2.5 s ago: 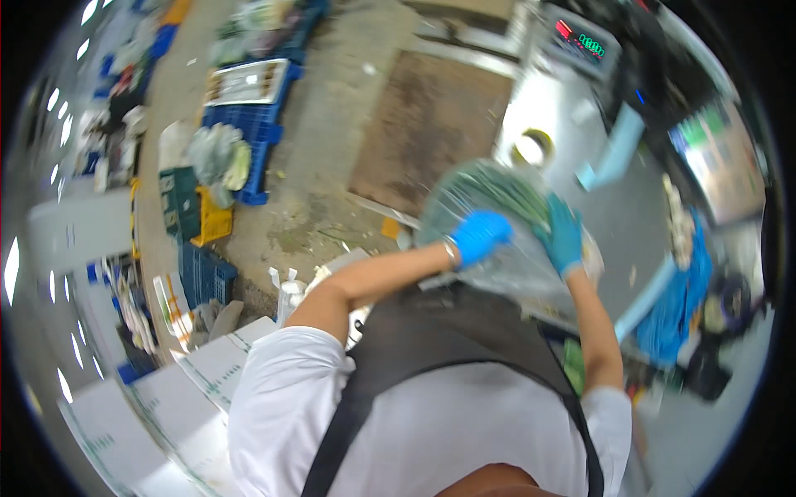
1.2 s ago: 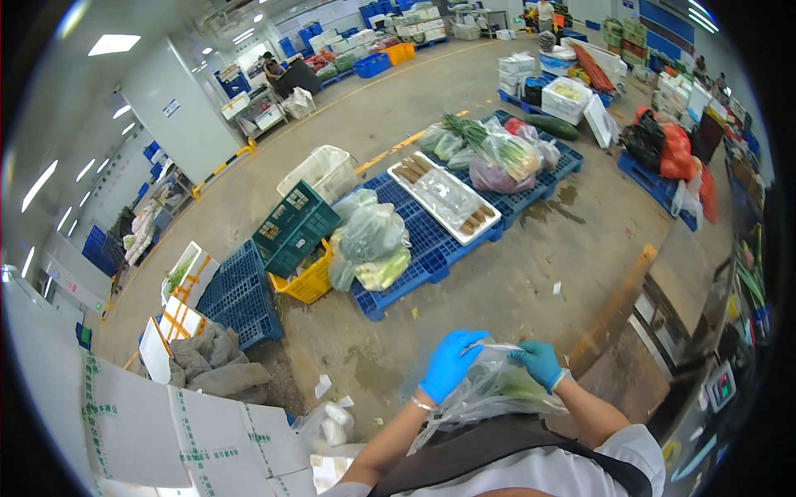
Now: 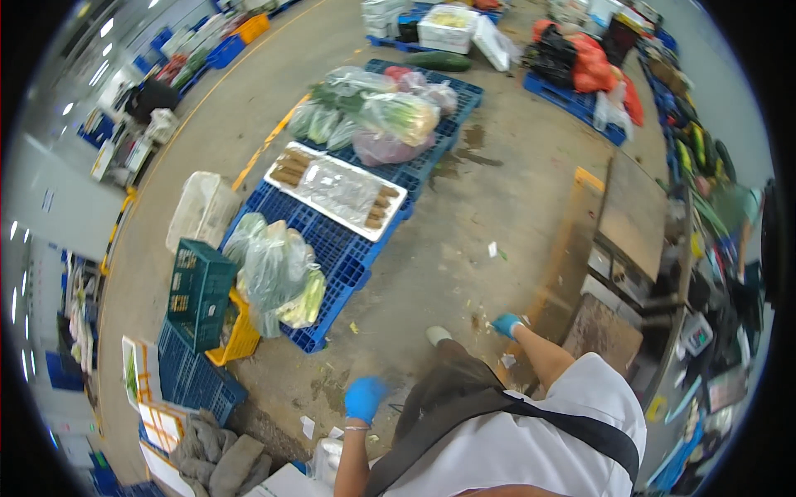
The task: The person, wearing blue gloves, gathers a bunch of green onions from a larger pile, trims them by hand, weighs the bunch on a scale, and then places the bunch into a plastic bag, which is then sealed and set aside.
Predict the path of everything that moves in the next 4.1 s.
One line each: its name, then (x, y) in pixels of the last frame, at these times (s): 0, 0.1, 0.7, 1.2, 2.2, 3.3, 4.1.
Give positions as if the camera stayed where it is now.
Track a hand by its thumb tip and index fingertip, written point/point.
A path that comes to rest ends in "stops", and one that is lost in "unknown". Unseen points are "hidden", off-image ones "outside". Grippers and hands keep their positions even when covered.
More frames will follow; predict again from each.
left hand: (379, 388)/(375, 385) (392, 383)/(389, 379) (487, 444)/(489, 435) (529, 474)/(527, 468) outside outside outside
right hand: (483, 329)/(487, 330) (523, 361)/(523, 363) (533, 470)/(531, 468) outside outside outside outside

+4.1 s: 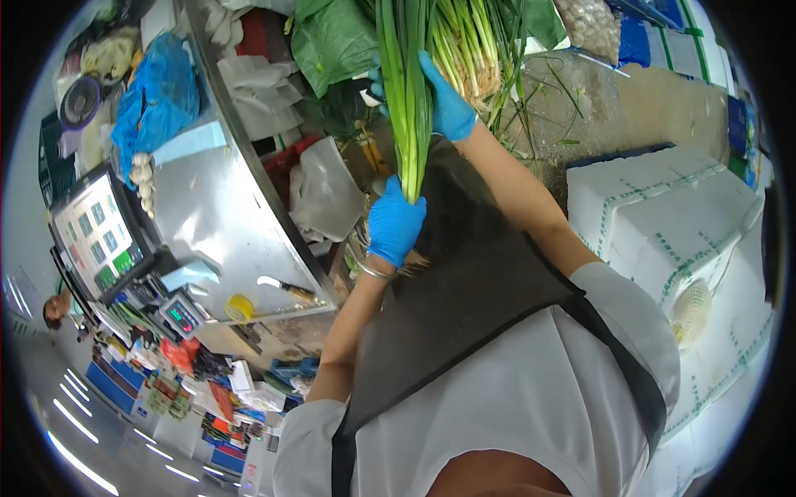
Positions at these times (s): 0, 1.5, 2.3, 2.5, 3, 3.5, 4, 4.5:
bunch of green onions: (407, 112) (448, 110) (436, 111) (439, 110) (437, 98) (421, 79) (434, 103) (440, 93)
left hand: (424, 202)/(408, 182) (461, 172)/(467, 161) (452, 172)/(457, 156) (459, 171)/(459, 160) (458, 150)/(460, 140) (439, 154)/(412, 131) (455, 161)/(462, 152) (465, 153)/(463, 148)
right hand: (432, 53)/(380, 62) (468, 145)/(474, 152) (449, 113)/(452, 118) (455, 107)/(456, 111) (485, 109)/(476, 108) (409, 128)/(424, 91) (453, 120)/(454, 128) (483, 160)/(479, 167)

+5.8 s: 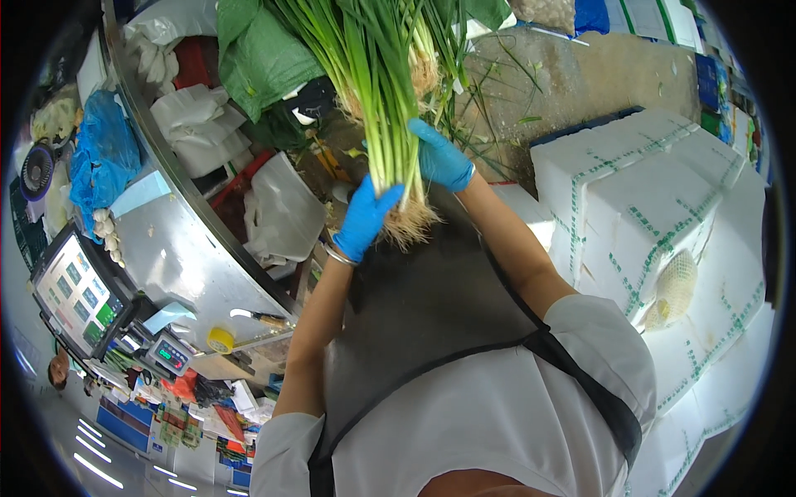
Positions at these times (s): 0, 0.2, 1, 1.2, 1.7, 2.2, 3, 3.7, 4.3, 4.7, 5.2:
bunch of green onions: (388, 118) (384, 104) (295, 87) (312, 101) (339, 81) (336, 99) (321, 118) (327, 126) (333, 132) (327, 133) (321, 126)
left hand: (401, 191)/(396, 171) (403, 203)/(399, 173) (314, 133)/(329, 124) (348, 132)/(359, 122) (366, 113)/(374, 103) (358, 133)/(362, 122) (359, 161)/(355, 143) (352, 162)/(363, 152) (355, 172)/(367, 161) (354, 174)/(361, 159) (356, 174)/(359, 161)
right hand: (412, 121)/(384, 115) (377, 106)/(366, 95) (369, 79)/(384, 74) (383, 102)/(395, 92) (390, 135)/(385, 136) (369, 203)/(362, 197) (381, 137)/(380, 142) (368, 140)/(359, 144) (388, 177)/(380, 179) (392, 180)/(381, 188) (398, 132)/(384, 133)

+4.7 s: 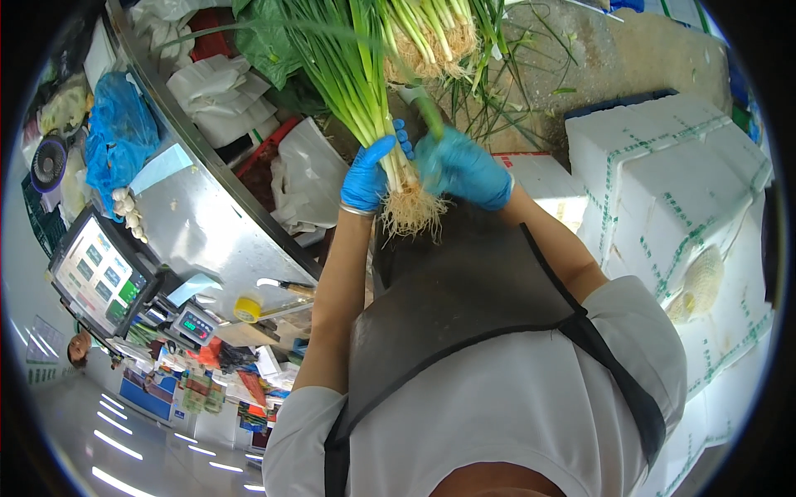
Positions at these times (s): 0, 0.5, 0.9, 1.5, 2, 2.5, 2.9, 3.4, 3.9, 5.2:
bunch of green onions: (358, 97) (351, 89) (328, 93) (336, 164) (276, 308) (311, 351) (324, 296) (304, 318) stops
single green onion stalk: hidden (428, 91) outside hidden hidden hidden hidden hidden hidden hidden
left hand: (388, 139)/(396, 123) (390, 139)/(392, 126) (371, 183)/(370, 168) (383, 269)/(381, 249) (361, 318)/(349, 322) (325, 326)/(322, 321) (342, 263)/(347, 257) (332, 304)/(327, 306) (320, 266)/(302, 264) (284, 238)/(288, 240)
right hand: (432, 147)/(420, 155) (436, 96)/(421, 97) unknown

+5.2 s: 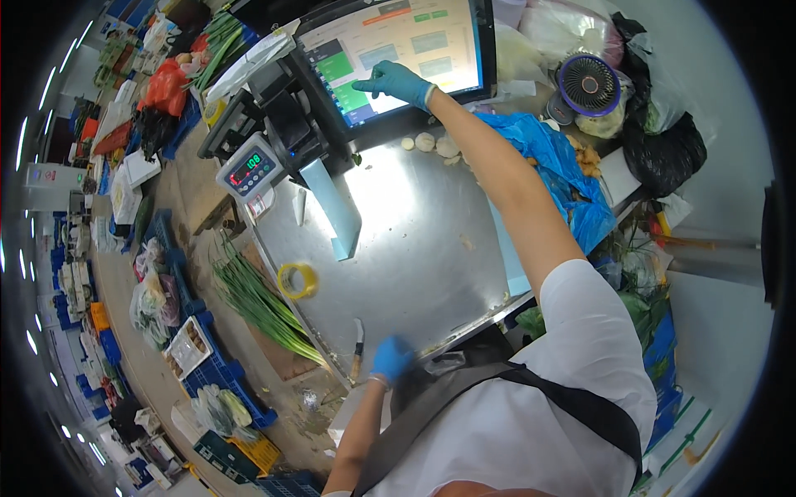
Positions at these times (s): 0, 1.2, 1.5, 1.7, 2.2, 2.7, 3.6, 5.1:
bunch of green onions: (265, 307) (265, 307) (265, 307) (265, 307) (265, 307) (265, 307) (265, 307) (214, 437)
clear plastic bag: hidden (415, 334) (408, 331) (404, 333) (483, 399) (440, 409) (297, 431) (224, 403)
left hand: (410, 350)/(404, 350) (388, 348)/(383, 341) (386, 349)/(380, 345) (388, 345)/(381, 343) (445, 407)/(456, 394) (403, 421)/(406, 416) (286, 460)/(284, 455) (207, 440)/(210, 433)
right hand: (353, 93)/(376, 94) (439, 320)/(443, 308) (427, 318)/(424, 315) (427, 336)/(425, 335) (491, 425)/(491, 425) (463, 419)/(454, 416) (295, 390)/(301, 386) (245, 420)/(232, 411)

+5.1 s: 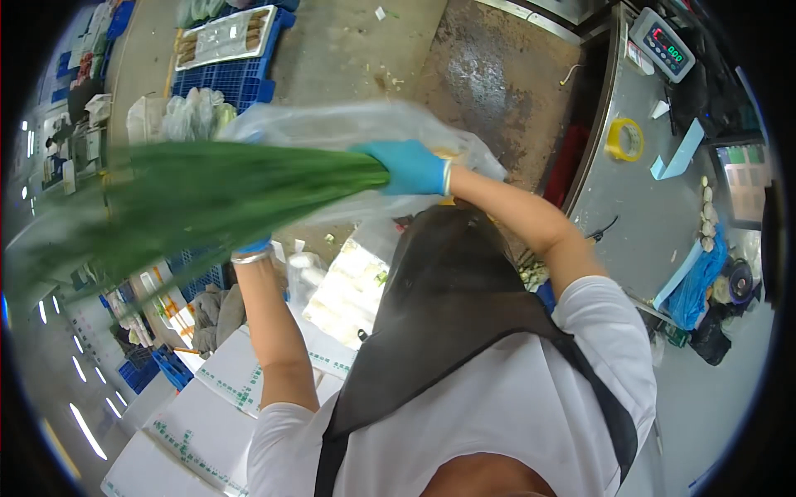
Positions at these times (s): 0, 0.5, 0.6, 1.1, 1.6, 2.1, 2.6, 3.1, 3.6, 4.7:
bunch of green onions: (298, 180) (423, 164) (416, 171) (413, 179) (450, 163) (424, 183) (439, 192) (444, 217) (487, 267) (687, 239)
clear plastic bag: (361, 130) (420, 156) (418, 161) (425, 177) (455, 173) (436, 177) (442, 188) (443, 205) (473, 247) (684, 255)
curved knife with wooden handle: (599, 232) (599, 232) (599, 232) (599, 232) (599, 232) (599, 232) (599, 232) (599, 232) (599, 232) (671, 245)
left hand: (241, 172)/(261, 161) (289, 190)/(292, 190) (281, 187)/(283, 188) (316, 173)/(332, 164) (452, 143)/(456, 146) (477, 179)/(478, 140) (429, 199)/(434, 209) (446, 215)/(452, 190) (416, 243)/(411, 244) (654, 309)/(657, 302)
right hand: (376, 185)/(361, 152) (447, 144)/(442, 138) (446, 149)/(440, 142) (544, 190)/(542, 185) (551, 172)/(528, 170) (474, 193)/(475, 184) (497, 178)/(498, 176) (443, 205)/(448, 198) (563, 177)/(582, 156) (667, 247)/(675, 243)

